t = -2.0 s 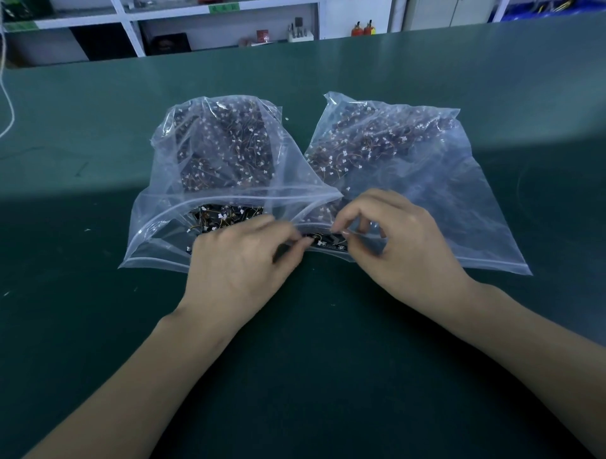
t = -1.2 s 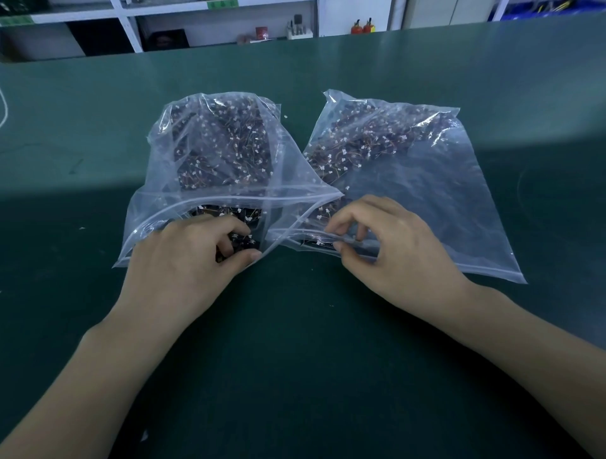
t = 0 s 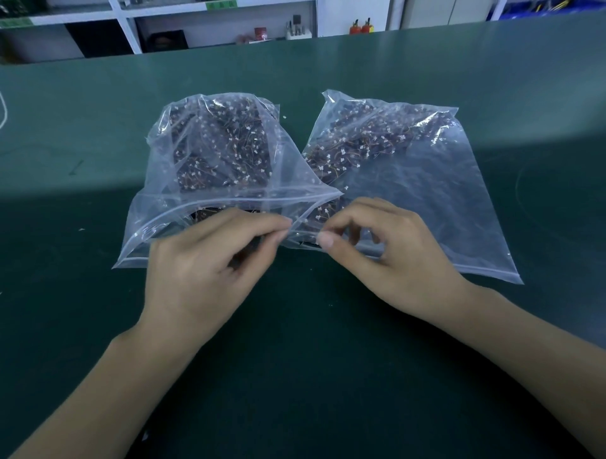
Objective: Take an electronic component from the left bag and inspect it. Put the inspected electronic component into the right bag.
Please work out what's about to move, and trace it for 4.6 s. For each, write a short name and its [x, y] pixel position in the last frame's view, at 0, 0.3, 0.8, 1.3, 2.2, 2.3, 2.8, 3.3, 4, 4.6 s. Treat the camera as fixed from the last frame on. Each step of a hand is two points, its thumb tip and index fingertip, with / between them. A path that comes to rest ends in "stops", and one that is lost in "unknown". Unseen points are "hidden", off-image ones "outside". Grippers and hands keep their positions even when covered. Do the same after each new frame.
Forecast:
small wired electronic component: [286, 229] [311, 236] [309, 239] [309, 250] [310, 252] [311, 251] [310, 249] [315, 248] hidden hidden
left hand: [269, 227]/[273, 220] [283, 235]/[285, 227] [284, 231]/[289, 225] [290, 241]/[286, 264] [292, 246]/[290, 267] [292, 246]/[290, 267] [291, 245]/[288, 263] [302, 248]/[301, 247] [283, 238]/[283, 249] [278, 230]/[293, 227]
right hand: [326, 234]/[329, 243] [325, 231]/[313, 252] [326, 234]/[325, 250] [324, 245]/[325, 259] [325, 246]/[326, 259] [325, 246]/[326, 260] [325, 244]/[323, 255] [350, 235]/[338, 223] [356, 230]/[347, 235] [331, 270]/[300, 266]

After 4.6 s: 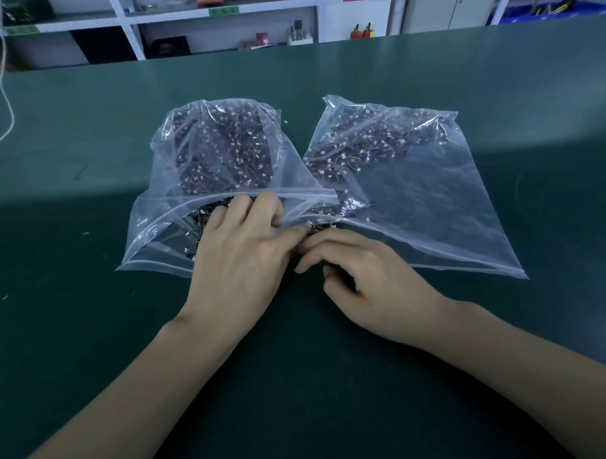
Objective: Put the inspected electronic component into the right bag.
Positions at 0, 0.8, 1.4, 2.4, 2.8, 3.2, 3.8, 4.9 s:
small wired electronic component: hidden hidden hidden [253, 237] [270, 229] [307, 251] [314, 245] [311, 244]
left hand: [279, 234]/[294, 230] [269, 241]/[288, 236] [238, 236]/[237, 223] [249, 244]/[251, 233] [253, 220]/[257, 219] [296, 246]/[300, 242] [292, 242]/[296, 234] [290, 244]/[289, 259]
right hand: [332, 273]/[301, 269] [327, 247]/[323, 224] [321, 255]/[309, 261] [330, 242]/[320, 254] [331, 242]/[321, 232] [319, 251]/[317, 255] [323, 251]/[324, 259] [323, 250]/[324, 257]

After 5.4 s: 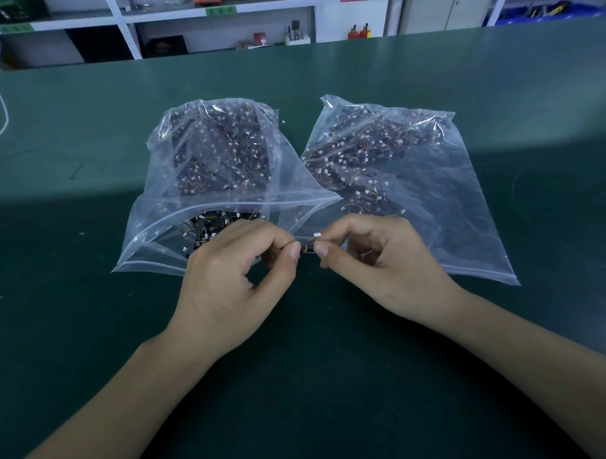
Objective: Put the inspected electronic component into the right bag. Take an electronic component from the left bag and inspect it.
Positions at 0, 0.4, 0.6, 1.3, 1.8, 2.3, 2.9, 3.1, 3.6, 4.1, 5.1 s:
small wired electronic component: [309, 245] [310, 248] [314, 256] [322, 241] hidden hidden hidden hidden hidden hidden hidden
small wired electronic component: hidden hidden hidden hidden hidden hidden hidden [270, 235] [309, 253] [306, 248] [309, 244]
left hand: [287, 246]/[286, 261] [290, 244]/[288, 247] [294, 249]/[291, 252] [282, 227]/[254, 255] [261, 246]/[250, 228] [252, 248]/[248, 243] [252, 258]/[251, 247] [265, 235]/[256, 236] [305, 254]/[296, 256] [302, 253]/[292, 255] [296, 247]/[291, 249]
right hand: [321, 251]/[322, 258] [334, 255]/[328, 224] [356, 237]/[337, 228] [353, 242]/[334, 233] [332, 256]/[330, 243] [330, 258]/[330, 242] [329, 259]/[329, 242] [327, 249]/[328, 241] [317, 250]/[320, 271] [323, 247]/[321, 248] [320, 249]/[324, 244]

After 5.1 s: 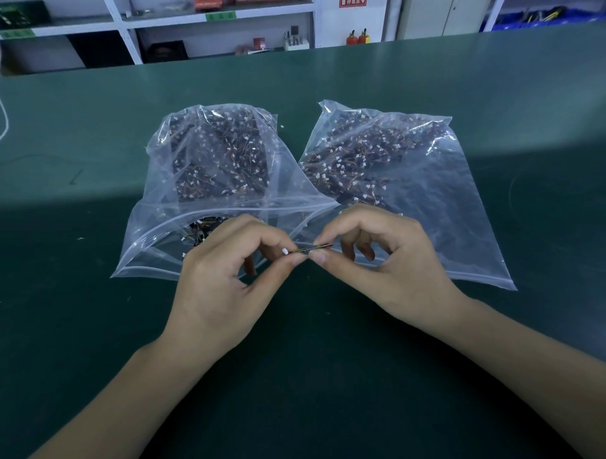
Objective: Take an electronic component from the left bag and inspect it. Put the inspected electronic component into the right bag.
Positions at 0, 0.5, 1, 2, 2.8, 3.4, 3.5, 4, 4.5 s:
left hand: [293, 252]/[288, 254] [295, 252]/[291, 245] [296, 252]/[291, 248] [295, 252]/[290, 252] [291, 242]/[290, 245] [275, 243]/[272, 250] [251, 239]/[246, 249] [253, 253]/[246, 230] [237, 243]/[238, 241]
right hand: [317, 254]/[321, 249] [320, 248]/[322, 242] [320, 249]/[324, 244] [320, 248]/[324, 245] [350, 241]/[339, 234] [348, 242]/[340, 236] [348, 242]/[339, 237] [346, 245]/[337, 239] [347, 250]/[336, 240]

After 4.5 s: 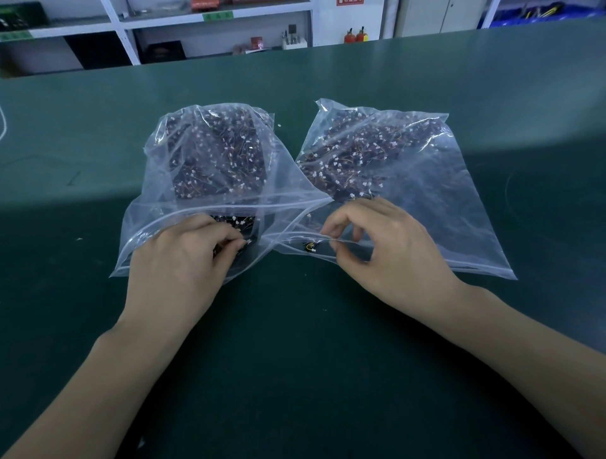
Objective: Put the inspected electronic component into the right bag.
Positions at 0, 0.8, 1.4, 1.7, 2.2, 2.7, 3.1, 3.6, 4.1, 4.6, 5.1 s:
small wired electronic component: [245, 241] [295, 252] [310, 243] [309, 243] [310, 243] [310, 245] [309, 243] [312, 243] hidden hidden hidden
left hand: [234, 242]/[236, 240] [275, 237]/[282, 228] [291, 246]/[293, 257] [288, 250]/[292, 255] [287, 250]/[289, 258] [287, 254]/[290, 260] [279, 244]/[290, 237] [282, 241]/[280, 247] [287, 243]/[278, 257] [252, 249]/[243, 227] [238, 247]/[240, 246]
right hand: [344, 247]/[332, 237] [308, 261]/[304, 238] [314, 251]/[313, 249] [316, 249]/[315, 250] [314, 250]/[314, 250] [314, 253]/[314, 254] [316, 254]/[314, 232] [352, 236]/[330, 227] [350, 242]/[326, 235] [336, 247]/[325, 238] [332, 251]/[324, 236]

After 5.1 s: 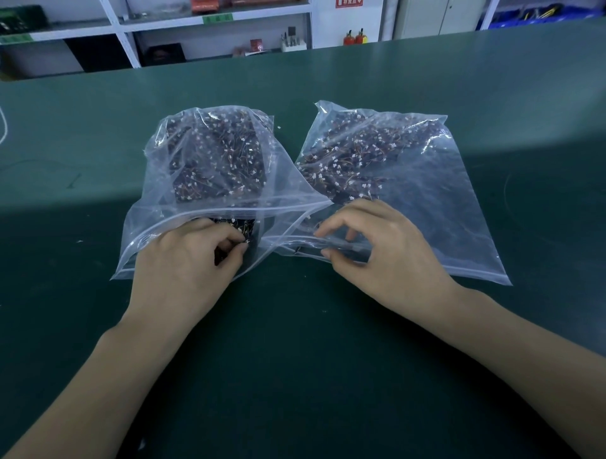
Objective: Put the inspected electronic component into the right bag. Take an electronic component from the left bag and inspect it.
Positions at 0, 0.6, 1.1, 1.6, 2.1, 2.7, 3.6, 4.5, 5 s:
small wired electronic component: hidden [260, 233] [294, 254] [297, 248] [298, 247] [300, 249] [301, 247] [315, 240] hidden
left hand: [238, 249]/[240, 248] [249, 237]/[247, 239] [297, 259]/[296, 245] [284, 256]/[289, 231] [289, 257]/[282, 234] [289, 259]/[288, 240] [288, 257]/[280, 243] [273, 257]/[292, 246] [238, 239]/[244, 253]
right hand: [331, 253]/[324, 238] [312, 265]/[317, 234] [315, 251]/[313, 253] [312, 257]/[315, 251] [313, 254]/[315, 249] [314, 253]/[316, 251] [314, 251]/[316, 247] [342, 238]/[333, 237] [342, 247]/[330, 250]

